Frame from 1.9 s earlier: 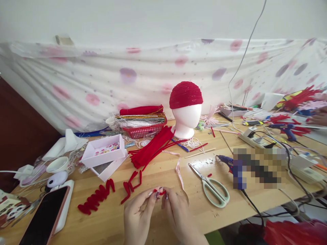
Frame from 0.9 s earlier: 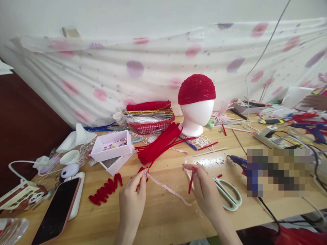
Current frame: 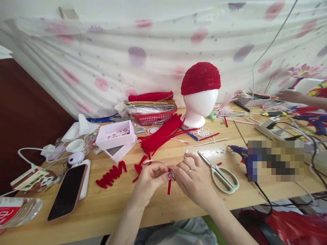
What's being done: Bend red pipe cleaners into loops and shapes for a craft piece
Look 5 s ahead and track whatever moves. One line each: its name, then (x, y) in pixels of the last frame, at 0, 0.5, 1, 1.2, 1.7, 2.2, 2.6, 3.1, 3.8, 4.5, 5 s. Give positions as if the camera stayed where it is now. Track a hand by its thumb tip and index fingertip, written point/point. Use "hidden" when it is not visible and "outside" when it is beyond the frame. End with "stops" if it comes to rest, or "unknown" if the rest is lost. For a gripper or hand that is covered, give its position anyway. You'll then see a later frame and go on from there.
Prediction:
red pipe cleaner: (170, 181) (164, 169) (161, 173) (161, 175) (156, 176) (154, 176) (149, 177) (148, 179) (157, 173) (185, 191) (176, 196)
left hand: (175, 174)/(170, 175) (160, 163)/(157, 165) (153, 164)/(160, 162) (153, 165)/(158, 167) (149, 164)/(151, 165) (146, 163)/(151, 165) (140, 170)/(144, 170) (140, 172)/(143, 173) (162, 176)/(160, 169) (169, 189)/(180, 192) (170, 198)/(173, 208)
right hand: (175, 169)/(168, 170) (168, 176)/(159, 180) (164, 177)/(164, 193) (163, 177)/(164, 194) (161, 183)/(160, 200) (158, 183)/(155, 194) (153, 182)/(156, 196) (153, 185)/(159, 203) (164, 182)/(166, 199) (178, 187)/(180, 197) (179, 197)/(182, 209)

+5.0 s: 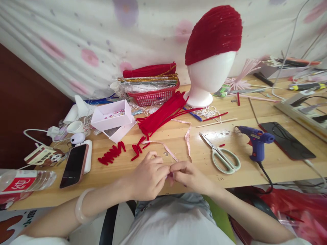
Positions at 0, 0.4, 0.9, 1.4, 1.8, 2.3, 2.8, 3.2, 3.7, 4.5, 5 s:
red pipe cleaner: (170, 175) (155, 175) (171, 173) (160, 173) (173, 177) (174, 178) (174, 171) (171, 171) (166, 175) (162, 171) (160, 172)
left hand: (164, 176)/(166, 186) (163, 178)/(160, 181) (165, 171)/(166, 179) (167, 173)/(165, 178) (168, 175)/(167, 178) (170, 178)/(167, 188) (173, 172)/(171, 177) (167, 163)/(167, 166) (162, 158)/(155, 172) (153, 156)/(149, 167) (160, 159)/(154, 163)
right hand: (173, 176)/(175, 187) (168, 183)/(171, 188) (172, 172)/(174, 183) (173, 177)/(174, 183) (174, 177)/(175, 187) (178, 180)/(183, 190) (179, 174)/(179, 182) (171, 173)/(169, 184) (164, 179)/(175, 188) (158, 169)/(161, 181) (161, 176)/(165, 185)

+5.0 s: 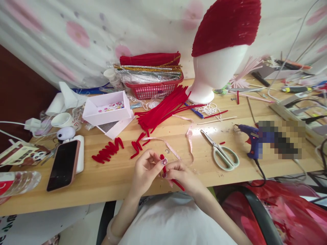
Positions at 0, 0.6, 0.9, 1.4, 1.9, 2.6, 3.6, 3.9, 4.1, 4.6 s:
red pipe cleaner: (166, 172) (163, 180) (164, 179) (166, 173) (167, 174) (166, 180) (167, 189) (168, 188) (169, 186) (164, 181)
left hand: (166, 159)/(159, 163) (156, 160)/(154, 168) (148, 157)/(146, 157) (167, 164)/(161, 169) (166, 164)/(162, 168) (162, 164)/(159, 169) (164, 169)/(159, 173) (165, 170)/(161, 174) (162, 167)/(160, 172) (158, 163)/(158, 169)
right hand: (166, 176)/(172, 186) (163, 185)/(171, 191) (162, 183)/(170, 193) (164, 176)/(172, 187) (165, 176)/(171, 187) (161, 179)/(165, 188) (163, 174)/(162, 179) (166, 174)/(165, 179) (166, 173)/(164, 177) (158, 177)/(161, 189)

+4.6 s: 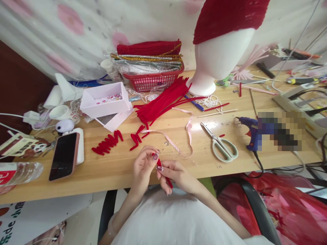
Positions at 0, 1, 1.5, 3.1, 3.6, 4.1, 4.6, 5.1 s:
red pipe cleaner: (162, 171) (155, 162) (159, 161) (157, 157) (156, 160) (152, 152) (148, 164) (154, 172)
left hand: (157, 153)/(157, 159) (148, 147)/(151, 147) unknown
right hand: (157, 167)/(160, 178) (153, 164)/(157, 180) (156, 164)/(160, 179) (155, 159)/(157, 175) (153, 160)/(157, 175) (154, 158)/(157, 174) (148, 165)/(153, 181) (147, 162)/(154, 179)

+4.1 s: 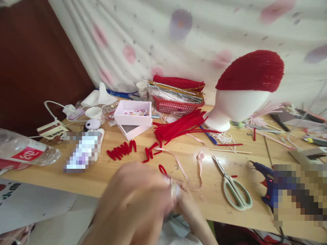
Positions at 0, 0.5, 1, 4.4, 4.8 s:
red pipe cleaner: (163, 171) (158, 184) (163, 193) (164, 180) (167, 186)
right hand: (164, 178)/(164, 197) (157, 184)/(158, 204) (157, 180)/(159, 202) (168, 181)/(170, 194) (172, 186)/(169, 199)

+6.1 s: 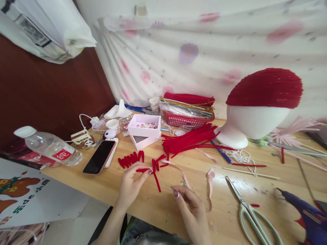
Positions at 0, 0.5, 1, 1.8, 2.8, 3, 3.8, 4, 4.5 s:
red pipe cleaner: (153, 172) (171, 199) (145, 167) hidden hidden (141, 171) stops
red pipe cleaner: (249, 165) (249, 165) (249, 165) (249, 165) (256, 154) (253, 202) (186, 199) (185, 198) (189, 197)
left hand: (149, 169)/(150, 171) (175, 196)/(181, 198) (146, 167)/(146, 162) (188, 159)/(184, 157) (239, 150)/(241, 152) (234, 187)/(233, 188) (180, 183)/(171, 182) (179, 183)/(170, 183) (182, 183)/(175, 183)
right hand: (174, 191)/(170, 192) (177, 196)/(181, 215) (188, 199)/(196, 222) (234, 216)/(216, 215) (236, 225)/(223, 221) (241, 223)/(247, 211) (204, 205)/(197, 210) (204, 201)/(197, 207) (206, 198)/(200, 204)

